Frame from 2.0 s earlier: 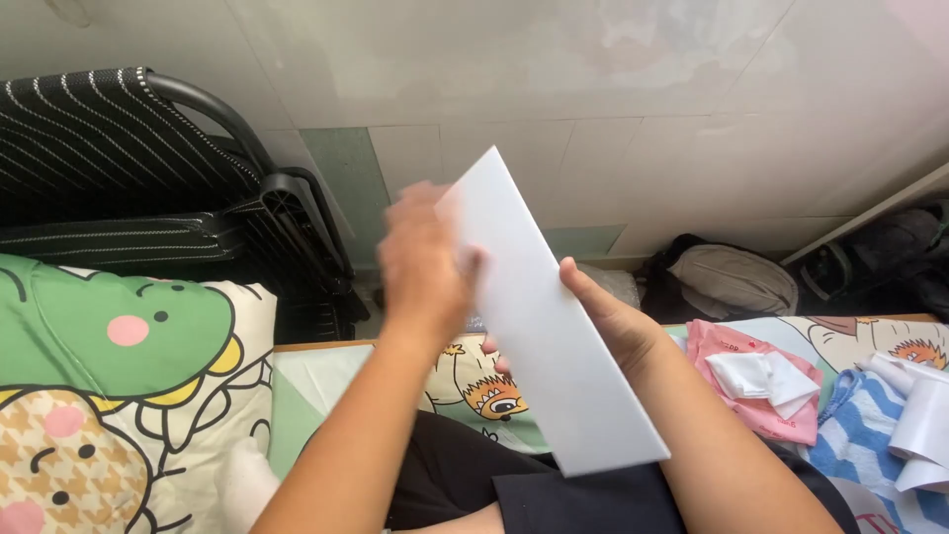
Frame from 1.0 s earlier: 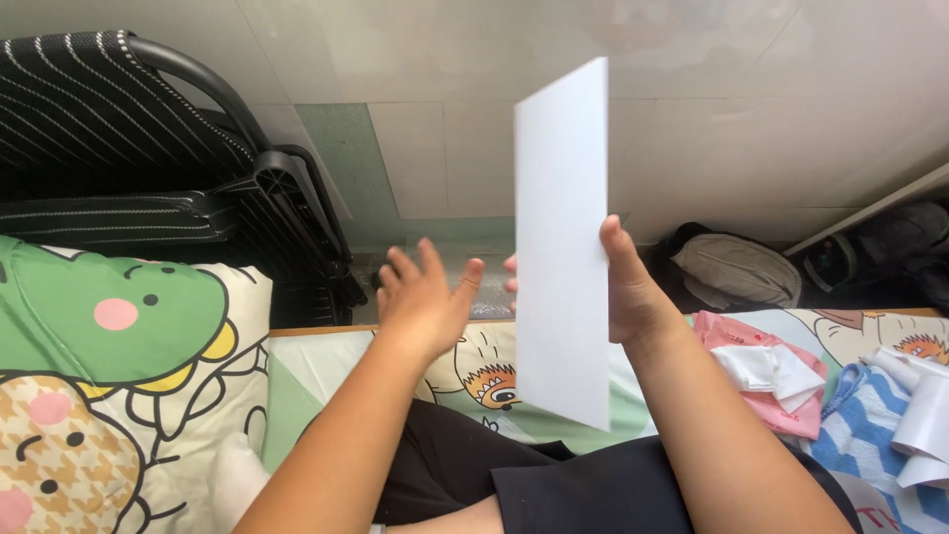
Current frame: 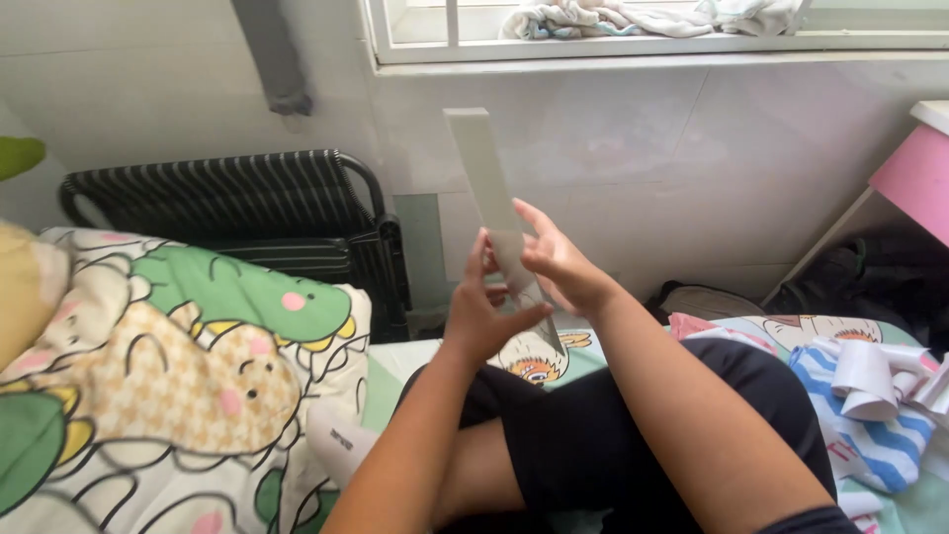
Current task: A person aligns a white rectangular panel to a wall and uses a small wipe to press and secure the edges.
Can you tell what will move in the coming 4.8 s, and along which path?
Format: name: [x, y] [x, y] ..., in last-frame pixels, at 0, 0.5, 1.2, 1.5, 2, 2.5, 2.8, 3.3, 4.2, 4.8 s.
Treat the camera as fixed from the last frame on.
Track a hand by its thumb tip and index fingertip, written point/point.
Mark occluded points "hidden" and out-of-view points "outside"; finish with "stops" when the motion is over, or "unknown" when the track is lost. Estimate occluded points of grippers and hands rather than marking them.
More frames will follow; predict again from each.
white rectangular wall panel: [503, 234] [463, 216] [441, 246] [451, 257] [433, 274] [434, 271] [437, 271] [431, 275] stops
left hand: [549, 309]/[484, 235] [513, 268]/[438, 228] [462, 295]/[414, 265] [473, 303]/[420, 279] [460, 304]/[416, 301] [457, 300]/[415, 293] [458, 292]/[417, 289] [456, 291]/[412, 290] [454, 298]/[411, 292] [451, 293]/[409, 284]
right hand: [524, 251]/[520, 203] [520, 242]/[552, 202] [448, 214]/[473, 183] [453, 238]/[482, 239] [447, 268]/[464, 275] [442, 268]/[455, 274] [449, 277]/[459, 279] [447, 277]/[455, 277] [449, 276]/[454, 278] [444, 265]/[449, 271]

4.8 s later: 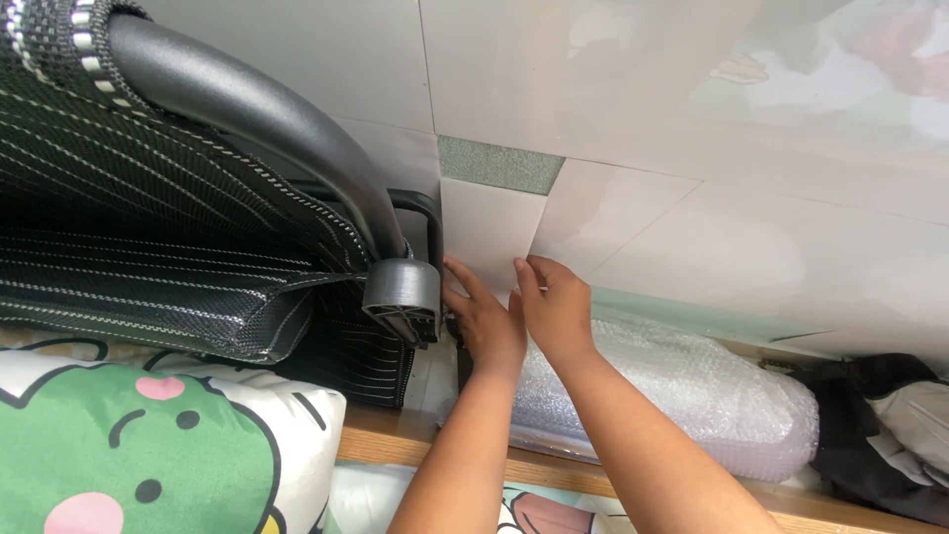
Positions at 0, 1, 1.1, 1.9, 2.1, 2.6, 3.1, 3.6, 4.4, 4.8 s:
white rectangular wall panel: [488, 245] [490, 229] [490, 228] [493, 216] [493, 215] [494, 212] [494, 209] stops
left hand: [514, 294]/[445, 262] [516, 280]/[441, 247] [517, 278]/[441, 245] [519, 268]/[440, 232] [519, 268]/[441, 231] [520, 265]/[439, 226] [523, 259]/[437, 222] [524, 260]/[440, 222] [526, 253]/[438, 216] [521, 261]/[439, 218]
right hand: [517, 259]/[521, 262] [525, 243]/[525, 249] [525, 242]/[525, 249] [527, 232]/[526, 244] [529, 230]/[526, 244] [528, 228]/[525, 244] [528, 227]/[522, 243] [530, 225]/[526, 241] [524, 230]/[533, 242] [525, 224]/[545, 257]

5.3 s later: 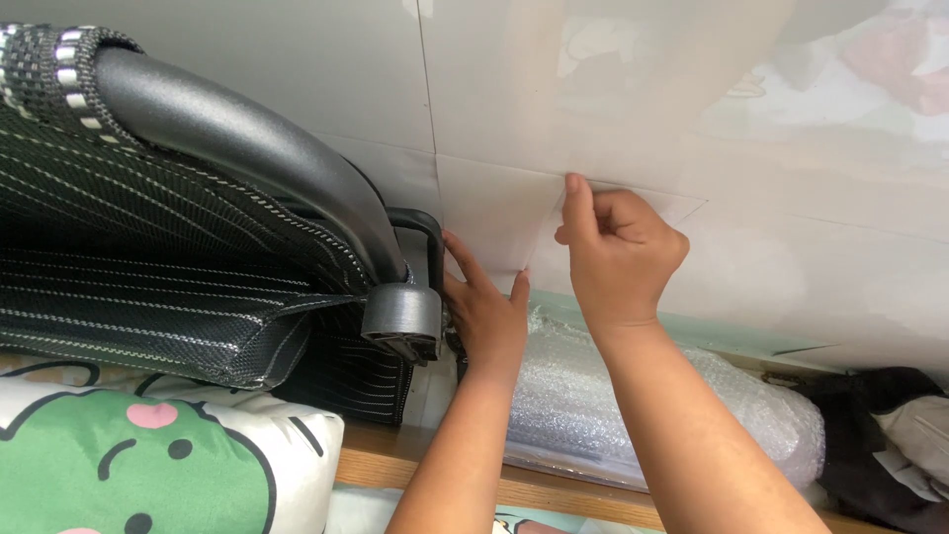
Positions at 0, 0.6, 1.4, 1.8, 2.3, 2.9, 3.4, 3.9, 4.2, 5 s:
left hand: [523, 274]/[439, 232] [523, 274]/[438, 232] [513, 278]/[438, 242] [510, 274]/[432, 246] [510, 272]/[434, 243] [508, 279]/[434, 254] [486, 280]/[456, 288] [502, 288]/[443, 264] [509, 282]/[451, 267] [548, 302]/[506, 282]
right hand: [574, 181]/[569, 220] [543, 184]/[541, 214] [563, 243]/[536, 219] [558, 270]/[545, 246] [535, 279]/[532, 247] [579, 241]/[566, 244] [524, 323]/[511, 301] [529, 323]/[521, 303] [528, 323]/[518, 304] [538, 349]/[522, 284]

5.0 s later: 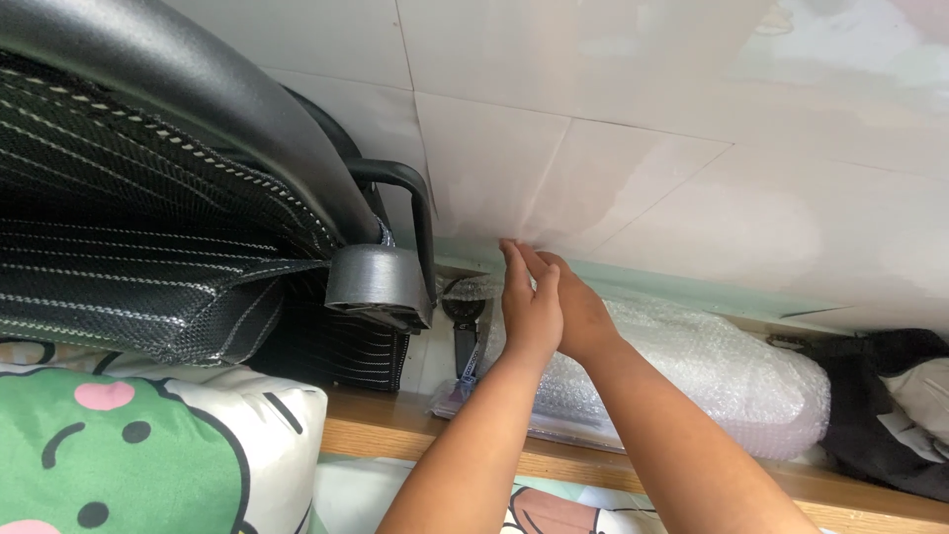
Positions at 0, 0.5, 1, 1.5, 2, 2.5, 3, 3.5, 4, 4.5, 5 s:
left hand: [547, 266]/[502, 245] [540, 258]/[495, 238] [517, 224]/[437, 199] [536, 196]/[422, 164] [579, 156]/[439, 148] [578, 133]/[417, 96] [585, 187]/[440, 127] [531, 260]/[504, 186] [532, 251]/[523, 200] [517, 225]/[454, 183] [496, 364]/[484, 318]
right hand: [537, 315]/[520, 247] [545, 275]/[539, 256] [542, 267]/[535, 256] [539, 273]/[534, 266] [537, 264]/[534, 259] [540, 274]/[538, 273] [540, 283]/[539, 286] [544, 286]/[537, 282] [550, 272]/[541, 268] [534, 276]/[535, 278] [627, 291]/[624, 269]

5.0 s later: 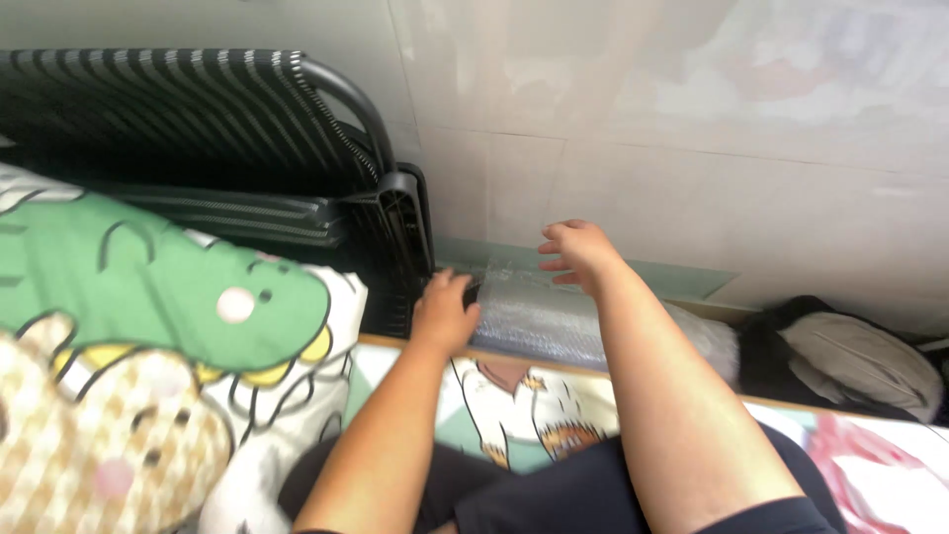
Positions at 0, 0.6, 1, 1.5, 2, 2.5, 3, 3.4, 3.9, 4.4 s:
left hand: [477, 306]/[470, 280] [495, 345]/[479, 305] [484, 341]/[460, 303] [490, 342]/[466, 304] [474, 342]/[444, 312] [479, 342]/[446, 311] [485, 329]/[454, 301] [480, 329]/[450, 299] [482, 335]/[447, 306] [478, 331]/[440, 298]
right hand: [543, 228]/[552, 229] [582, 287]/[579, 280] [607, 300]/[603, 288] [603, 300]/[599, 290] [599, 302]/[592, 295] [600, 303]/[594, 297] [585, 299]/[584, 294] [581, 298]/[582, 291] [582, 299]/[577, 294] [594, 298]/[594, 291]

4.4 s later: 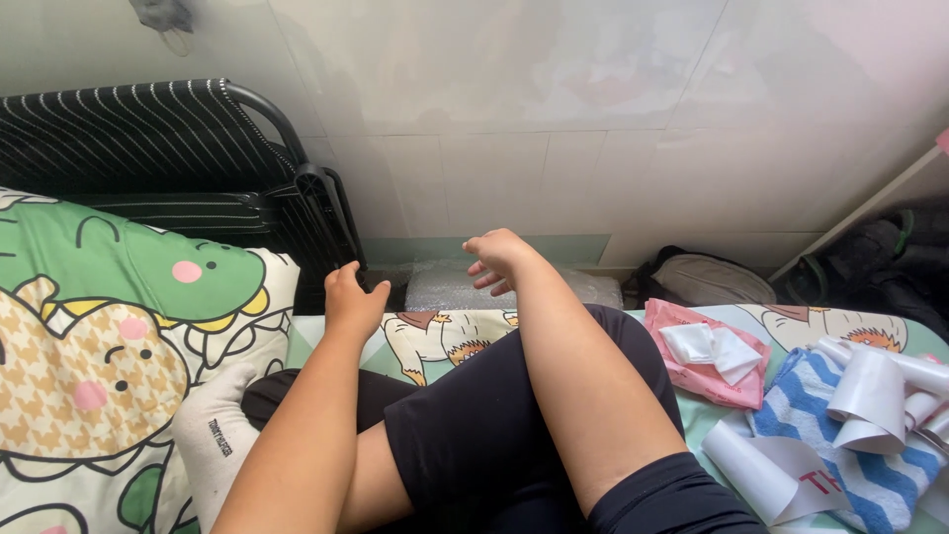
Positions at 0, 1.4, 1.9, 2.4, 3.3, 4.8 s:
left hand: [387, 288]/[357, 271] [401, 285]/[373, 261] [396, 284]/[366, 259] [352, 280]/[323, 259] [419, 266]/[408, 259] [420, 247]/[405, 253]
right hand: [469, 246]/[477, 248] [511, 226]/[544, 233] [503, 227]/[537, 232] [437, 232]/[475, 228] [470, 235]/[461, 248] [456, 239]/[455, 249]

